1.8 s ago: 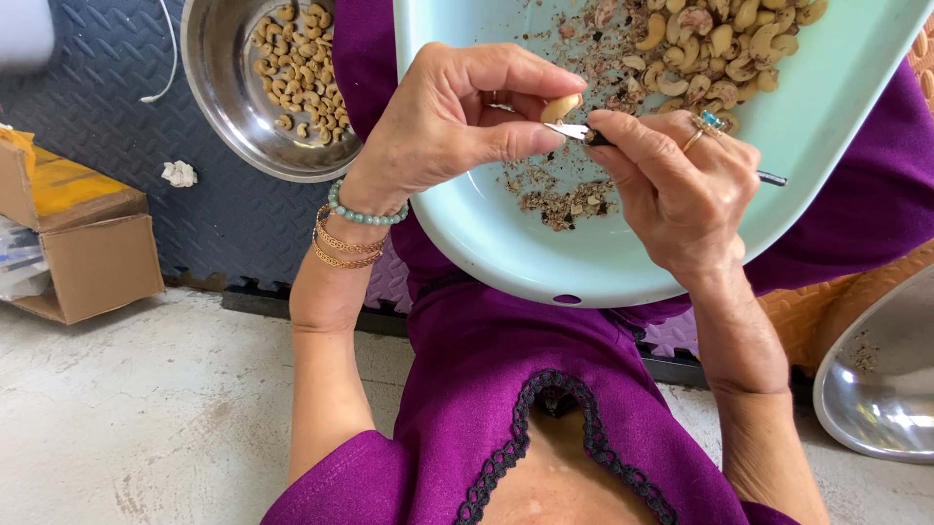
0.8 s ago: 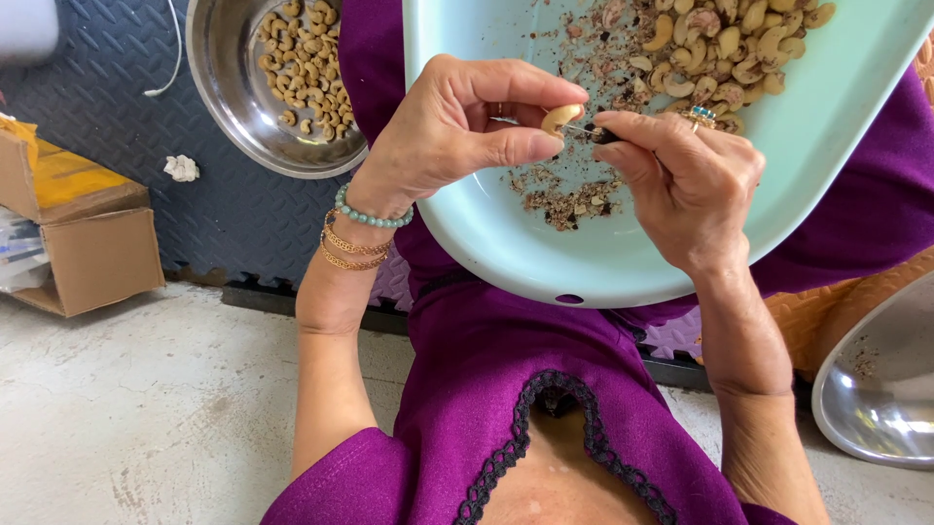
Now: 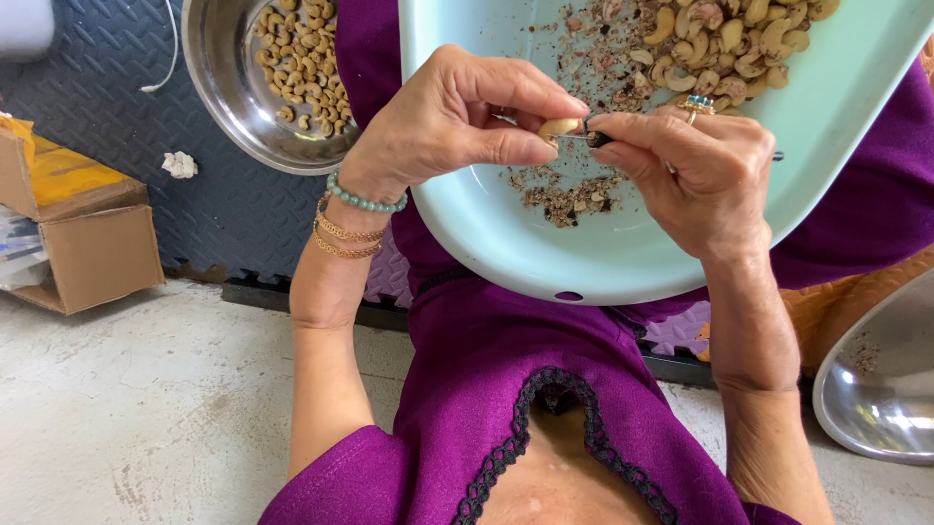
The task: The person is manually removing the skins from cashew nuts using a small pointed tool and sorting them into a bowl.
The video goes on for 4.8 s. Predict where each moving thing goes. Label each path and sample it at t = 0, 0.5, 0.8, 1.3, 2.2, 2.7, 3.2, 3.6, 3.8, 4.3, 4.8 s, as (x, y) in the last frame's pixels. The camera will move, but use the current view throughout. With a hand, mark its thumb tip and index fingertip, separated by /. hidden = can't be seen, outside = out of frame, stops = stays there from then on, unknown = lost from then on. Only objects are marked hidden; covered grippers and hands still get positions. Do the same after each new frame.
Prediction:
small black-handled knife: (597, 140) (605, 143) (606, 135) (606, 123) (605, 120) (601, 119) (607, 128) (606, 130) (604, 129) (635, 124) (610, 119)
cashew nut: (558, 127) (555, 119) (555, 112) (560, 100) (566, 98) (570, 98) (573, 102) (568, 98) (569, 97) (565, 93) (550, 85)
left hand: (547, 166)/(575, 113) (542, 157)/(570, 100) (541, 153)/(569, 88) (540, 133)/(563, 74) (552, 137)/(562, 76) (561, 136)/(577, 76) (564, 137)/(581, 83) (563, 132)/(576, 76) (563, 134)/(576, 78) (557, 134)/(575, 67) (530, 120)/(555, 61)
right hand: (590, 148)/(602, 124) (605, 148)/(613, 130) (600, 139)/(611, 121) (595, 128)/(606, 104) (596, 123)/(604, 104) (594, 124)/(601, 102) (601, 134)/(601, 118) (598, 134)/(612, 114) (602, 128)/(615, 112) (615, 127)/(634, 106) (608, 130)/(608, 104)

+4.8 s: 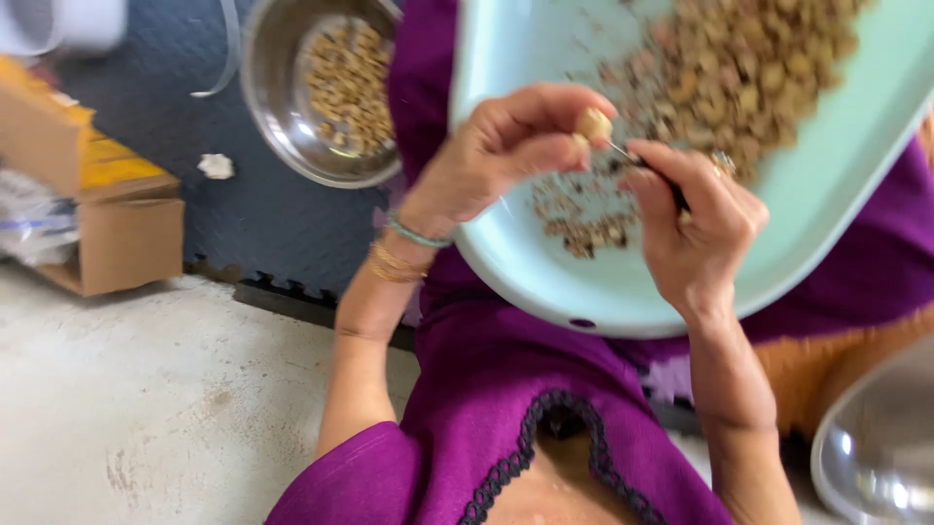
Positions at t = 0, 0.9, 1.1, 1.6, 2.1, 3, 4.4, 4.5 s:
small black-handled knife: (639, 162) (648, 143) (655, 140) (660, 144) (650, 140) (577, 140) (578, 133) (566, 136)
cashew nut: (593, 127) (561, 124) (547, 126) (549, 123) (542, 118) (537, 104) (502, 74) (504, 84)
left hand: (572, 154)/(599, 107) (545, 155)/(565, 94) (531, 154)/(546, 99) (529, 151)/(545, 99) (520, 142)/(541, 96) (521, 142)/(533, 82) (492, 112)/(493, 52) (495, 120)/(499, 61)
right hand: (636, 171)/(639, 149) (647, 151)/(650, 132) (655, 150)/(660, 134) (655, 150)/(662, 140) (651, 152)/(656, 136) (586, 153)/(576, 125) (583, 143)/(574, 112) (569, 145)/(567, 116)

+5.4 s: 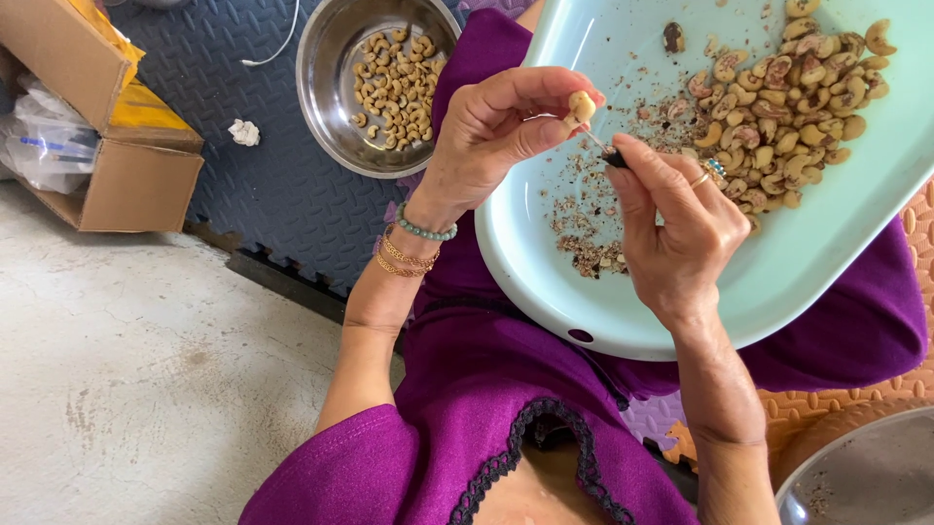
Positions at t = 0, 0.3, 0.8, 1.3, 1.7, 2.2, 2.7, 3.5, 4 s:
small black-handled knife: (614, 157) (609, 157) (608, 151) (630, 141) (623, 147) (659, 147) (675, 153) (695, 163) (717, 182)
cashew nut: (581, 108) (583, 109) (582, 105) (586, 102) (593, 98) (559, 83) (514, 76) (394, 50) (342, 76)
left hand: (566, 139)/(578, 87) (567, 141)/(579, 90) (569, 139)/(575, 86) (569, 135)/(585, 82) (581, 135)/(589, 79) (549, 119)/(555, 60) (503, 112)/(509, 56) (386, 78)/(392, 33) (341, 99)/(334, 59)
right hand: (615, 167)/(626, 140) (612, 166)/(621, 142) (611, 155)/(622, 134) (630, 153)/(634, 126) (620, 155)/(629, 134) (657, 152)/(664, 133) (674, 161)/(681, 144) (696, 176)/(700, 157) (714, 196)/(720, 177)

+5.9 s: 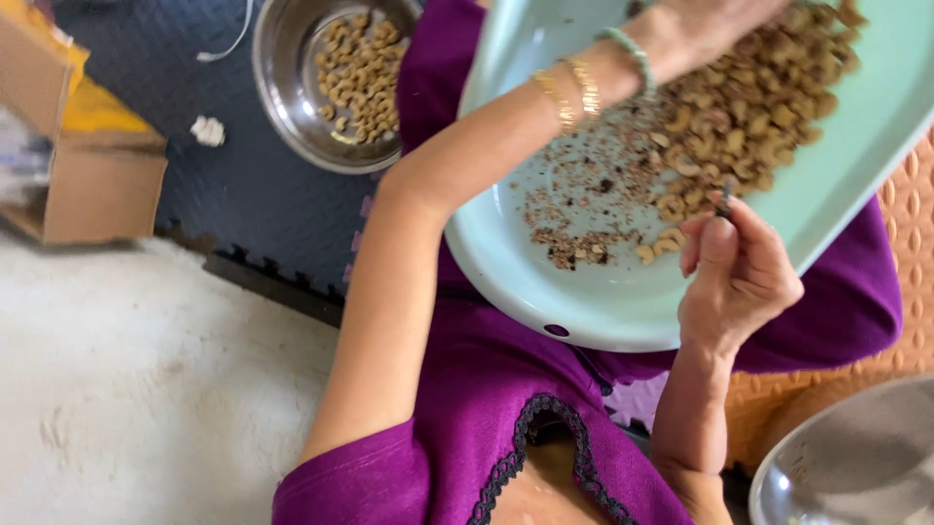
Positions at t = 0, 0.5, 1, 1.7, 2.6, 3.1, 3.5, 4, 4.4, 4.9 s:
small black-handled knife: (722, 213) (717, 168) (663, 164) (655, 172) (641, 181) (647, 185) (639, 185) (636, 182) (648, 181) (633, 184)
cashew nut: hidden (676, 43) (643, 123) (632, 139) (618, 154) (617, 148) (614, 150) (611, 152) (612, 143) (605, 146)
right hand: (721, 220)/(725, 201) (712, 180)/(723, 153) (654, 168)/(671, 148) (650, 181)/(661, 156) (633, 185)/(645, 165) (644, 190)/(657, 171) (635, 188)/(649, 170) (634, 183)/(644, 169) (646, 181)/(661, 165) (635, 187)/(642, 169)

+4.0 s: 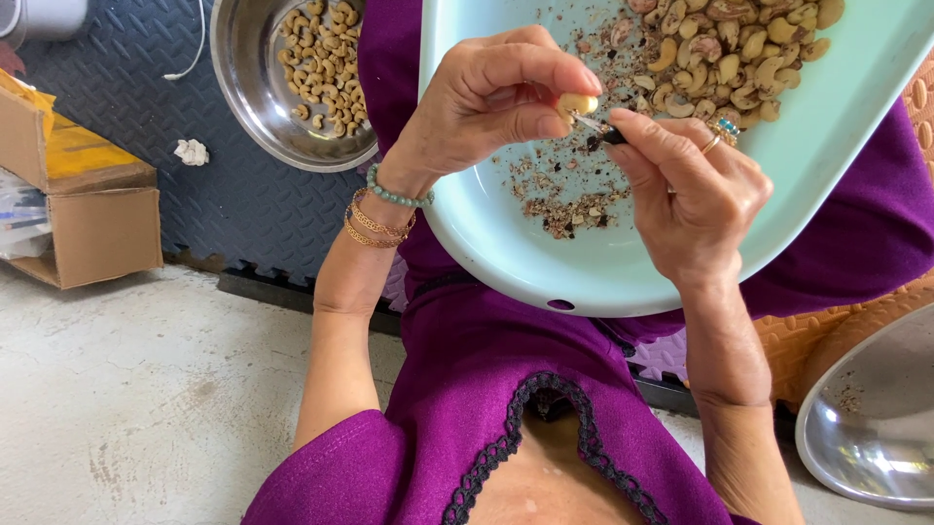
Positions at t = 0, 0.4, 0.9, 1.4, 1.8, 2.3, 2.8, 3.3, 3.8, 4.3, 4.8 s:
cashew nut: (576, 105) (574, 95) (568, 100) (572, 107) (561, 105) (553, 106) (551, 102) (544, 97) (554, 100) (545, 96) (549, 105)
left hand: (567, 136)/(583, 91) (565, 131)/(576, 78) (561, 128)/(577, 85) (569, 138)/(580, 102) (566, 141)/(573, 94) (549, 147)/(558, 95) (549, 141)/(556, 85) (535, 130)/(544, 81) (544, 143)/(555, 81) (544, 139)/(532, 87) (538, 145)/(539, 91)
right hand: (611, 136)/(619, 119) (624, 131)/(637, 110) (613, 139)/(617, 118) (611, 134)/(626, 111) (607, 134)/(619, 112) (600, 145)/(603, 124) (604, 128)/(607, 113) (629, 110)/(612, 107) (604, 132)/(611, 108) (599, 136)/(606, 114) (598, 138)/(605, 119)

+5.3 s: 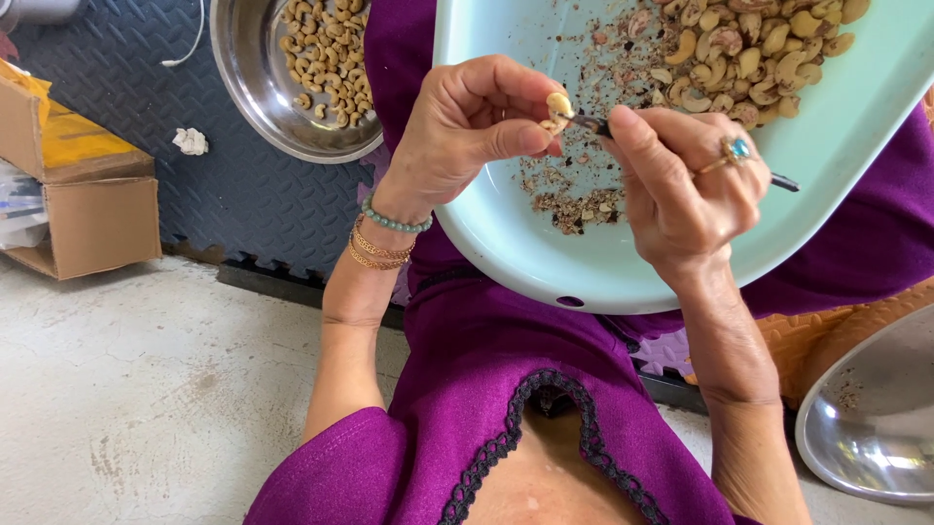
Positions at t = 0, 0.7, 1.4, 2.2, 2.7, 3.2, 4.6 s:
small black-handled knife: (604, 128) (593, 139) (600, 135) (599, 134) (606, 136) (606, 135) (698, 170)
cashew nut: (558, 109) (539, 96) (557, 99) (563, 106) (548, 92) (556, 90) hidden
left hand: (540, 147)/(551, 95) (536, 122)/(525, 79) (549, 125)/(548, 84) (562, 136)/(554, 92) (543, 118)/(540, 78) (556, 130)/(552, 73) outside
right hand: (614, 120)/(614, 114) (591, 145)/(605, 122) (597, 140)/(611, 116) (597, 139)/(609, 118) (606, 140)/(615, 118) (609, 136)/(616, 117) (683, 173)/(702, 152)

